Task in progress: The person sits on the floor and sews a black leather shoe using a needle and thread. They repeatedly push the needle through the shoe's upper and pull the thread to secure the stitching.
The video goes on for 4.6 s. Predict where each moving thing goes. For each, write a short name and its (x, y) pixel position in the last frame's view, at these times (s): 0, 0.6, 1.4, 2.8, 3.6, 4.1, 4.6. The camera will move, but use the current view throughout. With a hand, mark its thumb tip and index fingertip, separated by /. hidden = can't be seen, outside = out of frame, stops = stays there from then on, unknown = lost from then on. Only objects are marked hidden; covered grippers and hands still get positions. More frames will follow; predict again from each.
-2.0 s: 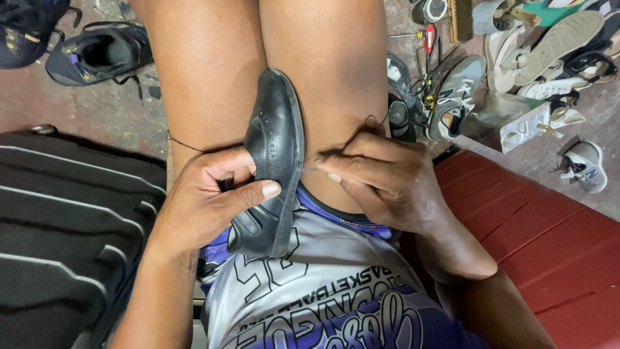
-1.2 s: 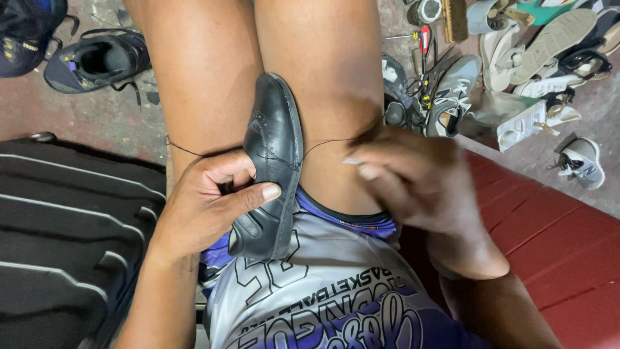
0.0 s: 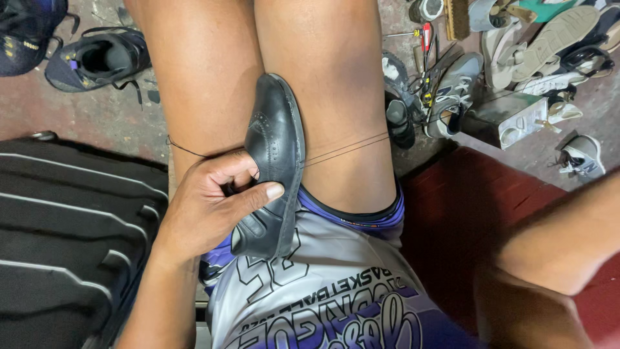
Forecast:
black sewing thread: (347, 147) (363, 121) stops
left hand: (279, 191)/(251, 195) (282, 181)/(242, 191) (277, 187)/(278, 186) (281, 188)/(286, 173) (280, 189)/(287, 166) stops
right hand: outside (485, 97)/(485, 83) (563, 44)/(567, 25) (348, 175)/(318, 152) stops

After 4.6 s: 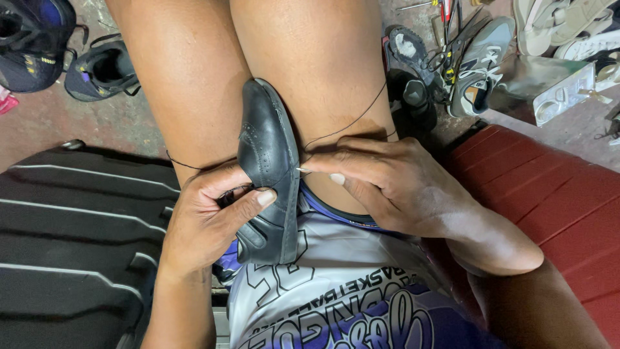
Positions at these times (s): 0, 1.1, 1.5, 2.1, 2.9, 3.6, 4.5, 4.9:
black leather strap shoe: (271, 171) (277, 170) (276, 169) (281, 169) (282, 169) (279, 171) (289, 161) (294, 161)
wooden-handled sewing awl: (308, 172) (311, 164) (315, 165) (316, 164) (317, 167) (344, 172) (372, 154) (380, 156)
black sewing thread: (349, 126) (349, 126) (349, 126) (349, 126) (349, 126) (318, 137) (220, 195) (250, 186)
left hand: (272, 197)/(278, 172) (285, 190)/(272, 191) (286, 191)/(281, 176) (291, 199)/(279, 191) (288, 200)/(285, 186) (241, 195)/(242, 180) (176, 204)/(172, 199) (230, 176)/(245, 177)
right hand: (339, 176)/(307, 162) (342, 188)/(318, 155) (344, 171)/(317, 156) (345, 168)/(322, 154) (352, 178)/(328, 159) (327, 171)/(324, 163) (344, 159)/(334, 152) (349, 159)/(336, 153)

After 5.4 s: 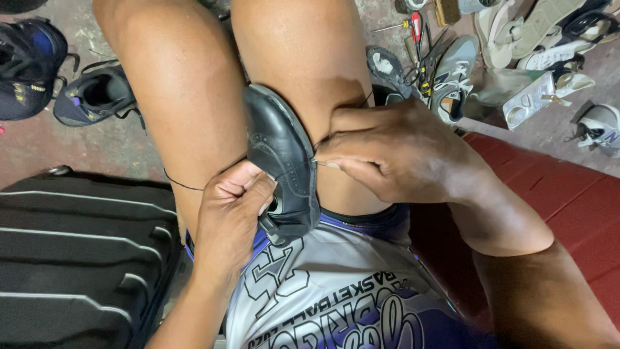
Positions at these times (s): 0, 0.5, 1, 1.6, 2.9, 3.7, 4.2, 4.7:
black leather strap shoe: (285, 163) (286, 160) (282, 159) (279, 163) (270, 126) (286, 167) (270, 169) (283, 164)
wooden-handled sewing awl: (341, 163) (329, 160) (336, 148) (344, 135) (356, 142) (331, 173) (515, 89) hidden
black sewing thread: (184, 186) (190, 180) (187, 178) (333, 136) (349, 108) (328, 133) (337, 151) (339, 145)
left hand: (275, 177)/(286, 178) (284, 174)/(293, 159) (280, 177)/(285, 177) (271, 189)/(273, 178) (343, 151)/(341, 142) (281, 165)/(266, 154) (236, 184)/(229, 149) (254, 172)/(248, 139)
right hand: (330, 164)/(323, 156) (335, 165)/(321, 154) (334, 163)/(327, 144) (347, 140)/(384, 117) (360, 152)/(388, 142) (323, 173)/(325, 157) (491, 92)/(494, 87) (570, 64)/(576, 54)

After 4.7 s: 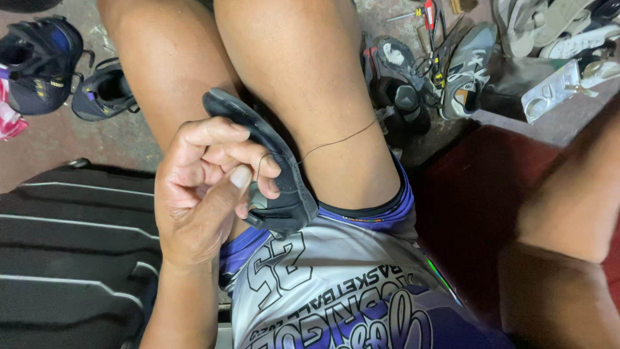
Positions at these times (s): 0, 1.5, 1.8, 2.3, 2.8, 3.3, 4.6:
black leather strap shoe: (273, 163) (261, 141) (265, 149) (266, 162) (280, 156) (269, 160) (267, 158)
wooden-handled sewing awl: hidden hidden hidden (312, 171) (366, 150) (335, 159) hidden
black sewing thread: (337, 141) (344, 142) (341, 139) (314, 145) (326, 138) (319, 144) (370, 124)
left hand: (244, 172)/(236, 140) (326, 193)/(307, 101) (326, 187)/(293, 91) (287, 182)/(267, 126) (253, 169)/(234, 163) (250, 179)/(220, 204) (238, 171)/(229, 199)
right hand: (592, 41)/(600, 30) (554, 5)/outside (547, 34)/outside (337, 161)/(322, 126) (343, 170)/(341, 111) (287, 184)/(297, 112) (284, 192)/(286, 115)

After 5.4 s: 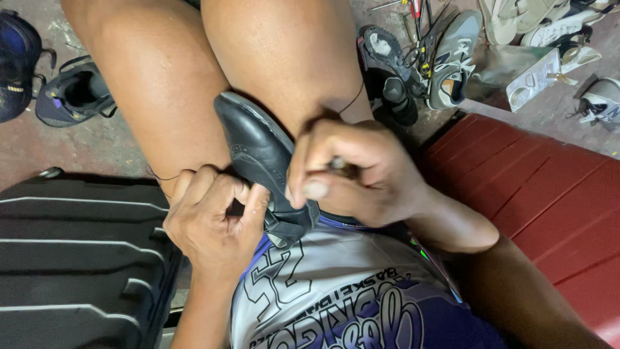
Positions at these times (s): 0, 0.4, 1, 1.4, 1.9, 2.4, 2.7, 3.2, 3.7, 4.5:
black leather strap shoe: (265, 167) (259, 162) (271, 158) (266, 183) (267, 182) (271, 179) (272, 179) (273, 177) stops
wooden-handled sewing awl: (339, 165) (312, 163) (375, 136) (381, 152) (303, 180) (305, 175) (307, 165) (308, 161) (317, 154) (329, 147)
black sewing thread: (351, 103) (343, 97) (319, 141) (323, 157) (327, 121) stops
left hand: (266, 183)/(244, 198) (259, 186)/(237, 210) (303, 189)/(281, 186) (277, 216)/(273, 200) (279, 218)/(275, 198) (284, 214)/(280, 198) (286, 207)/(277, 195) (292, 202)/(285, 183) (293, 200)/(288, 181) (293, 199)/(288, 188)
right hand: (294, 184)/(313, 183) (270, 161)/(297, 163) (378, 101)/(350, 105) (377, 157)/(359, 130) (325, 188)/(299, 173) (331, 182)/(303, 164) (327, 174)/(302, 155) (331, 158)/(308, 150) (322, 154)/(309, 151) (314, 151)/(315, 149)

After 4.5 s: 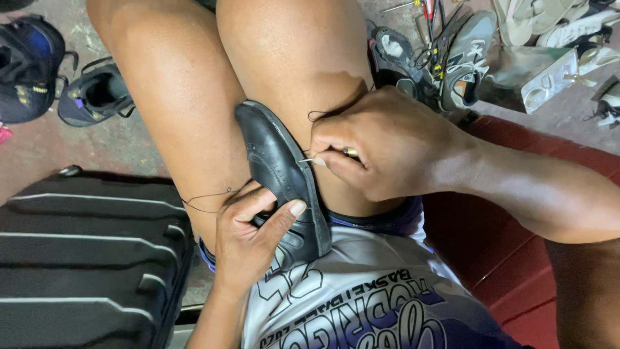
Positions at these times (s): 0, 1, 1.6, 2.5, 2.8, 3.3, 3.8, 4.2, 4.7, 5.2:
black leather strap shoe: (287, 180) (293, 178) (293, 177) (298, 175) (298, 176) (296, 175) (291, 170) (293, 170) (293, 172) (286, 178)
wooden-handled sewing awl: (341, 153) (376, 155) (377, 160) (348, 162) (346, 163) (341, 163) (346, 153) (350, 146) (355, 137) (375, 140)
black sewing thread: (325, 113) (203, 190) (186, 220) (213, 207) (214, 208) (213, 204) (337, 118) (331, 128) (333, 131) (346, 172)
left hand: (303, 205)/(299, 194) (109, 201)/(83, 184) (234, 211)/(254, 209) (286, 182)/(294, 172) (291, 180)/(299, 174) (294, 176)/(300, 168) (294, 181)/(297, 169) (291, 184)/(298, 170) (282, 188)/(291, 175) (264, 204)/(248, 187)
right hand: (325, 157)/(326, 156) (347, 160)/(340, 157) (347, 167)/(338, 156) (341, 175)/(330, 162) (344, 175)/(332, 161) (338, 173)/(328, 158) (332, 165)/(326, 145) (323, 169)/(368, 146) (334, 162)/(380, 118) (378, 145)/(414, 132)

